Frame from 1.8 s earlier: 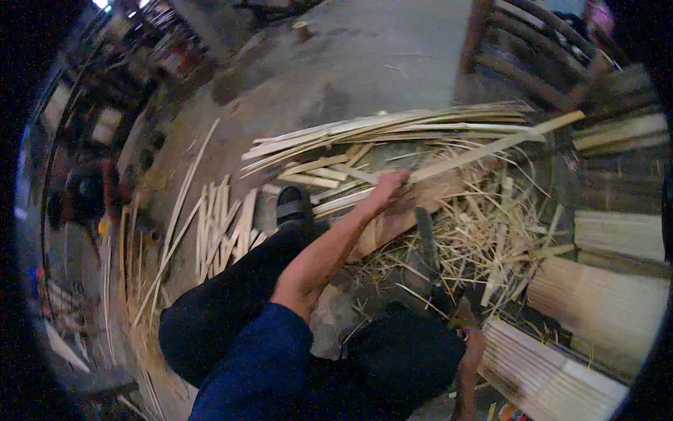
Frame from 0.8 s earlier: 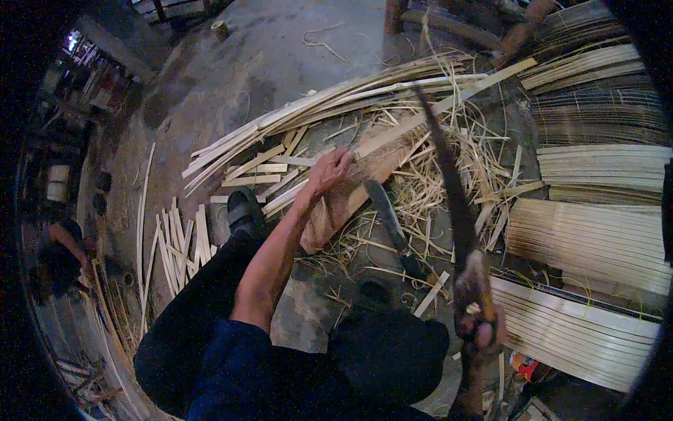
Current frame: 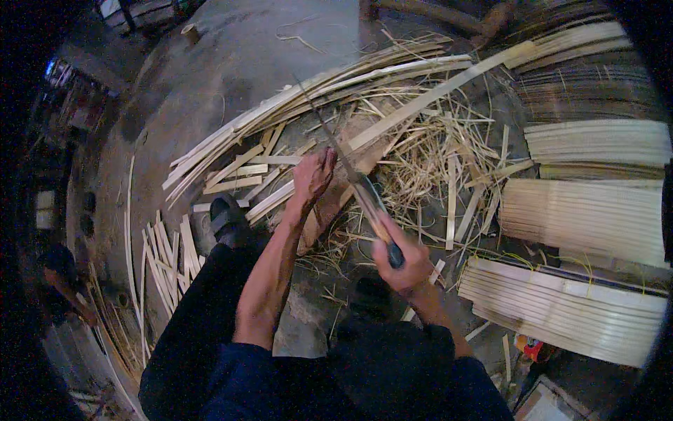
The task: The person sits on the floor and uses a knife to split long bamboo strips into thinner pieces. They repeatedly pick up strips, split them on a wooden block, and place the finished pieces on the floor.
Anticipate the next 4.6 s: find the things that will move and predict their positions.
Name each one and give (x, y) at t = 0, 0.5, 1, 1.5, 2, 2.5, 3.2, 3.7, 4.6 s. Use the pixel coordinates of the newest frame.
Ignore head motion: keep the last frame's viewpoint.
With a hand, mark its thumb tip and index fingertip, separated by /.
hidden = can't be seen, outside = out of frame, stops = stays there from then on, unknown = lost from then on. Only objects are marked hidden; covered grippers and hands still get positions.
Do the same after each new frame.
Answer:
hand saw: (355, 184) (352, 177) (356, 182) (380, 204) (470, 244) (466, 220) stops
bamboo strip with yellowish end: (421, 103) (418, 97) (418, 109) (430, 113) (452, 110) (464, 117) (254, 131) (260, 206) (284, 180)
pale medium-length bamboo slat: (278, 197) (277, 193) (274, 196) (284, 206) (312, 188) (312, 188) (271, 219) (269, 219) (240, 215)
flat medium-length bamboo slat: hidden hidden hidden hidden hidden hidden (260, 227) (303, 224) (303, 224)
left hand: (330, 149)/(328, 155) (331, 148)/(329, 153) (329, 148)/(326, 152) (337, 167)/(330, 161) (358, 131)/(351, 126) (393, 129)/(386, 123) (147, 156)/(155, 166) (196, 252)/(192, 248) (194, 243)/(195, 241)
right hand: (382, 255)/(391, 222) (378, 246)/(390, 211) (384, 258)/(393, 230) (408, 264)/(420, 239) (454, 288)/(474, 274) (416, 251)/(424, 235) (321, 216)/(315, 205) (337, 212)/(324, 200) (283, 204)/(279, 189)

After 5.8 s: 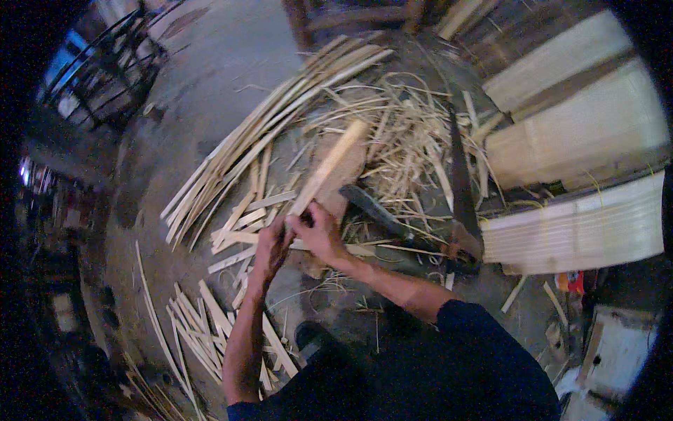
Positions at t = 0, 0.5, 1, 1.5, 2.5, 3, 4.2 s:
hand saw: (463, 200) (456, 198) (468, 176) (334, 203) (321, 200) (317, 195) (410, 140)
bamboo strip with yellowish end: (328, 166) (299, 162) (313, 145) (332, 148) (328, 146) (324, 136) (319, 130)
pale medium-length bamboo slat: (294, 210) (262, 228) (258, 247) (269, 245) (267, 242) (265, 240) (203, 338)
left hand: (293, 231)/(285, 226) (280, 222)/(274, 219) (288, 186)/(290, 196) (300, 185)/(299, 192) (292, 180)/(291, 192) (287, 178)/(289, 191) (238, 264)/(235, 274)
right hand: (289, 220)/(294, 210) (455, 276)/(457, 260) (473, 273)/(477, 260) (381, 258)/(378, 223) (372, 252)/(368, 224) (369, 248)/(363, 217) (348, 136)/(345, 125)

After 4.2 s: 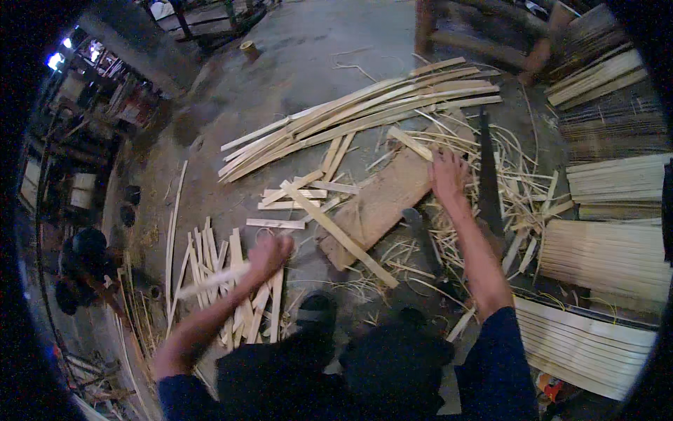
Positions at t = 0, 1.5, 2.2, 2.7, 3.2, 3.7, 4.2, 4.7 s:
bamboo strip with yellowish end: (412, 144) (290, 219) (292, 220) (340, 206) (445, 277) (474, 277) outside outside
short bamboo slat: hidden (282, 218) (281, 220) (314, 208) hidden hidden hidden hidden
left hand: (285, 231)/(277, 238) (286, 236)/(295, 229) (285, 238)/(295, 234) (287, 208)/(279, 193) (426, 195)/(434, 178) (485, 215)/(492, 200) (527, 373)/(532, 369) outside
right hand: (436, 163)/(437, 151) (294, 237)/(297, 230) (296, 237)/(299, 229) (348, 232)/(352, 224) (429, 303)/(435, 301) (454, 307)/(465, 299) outside outside

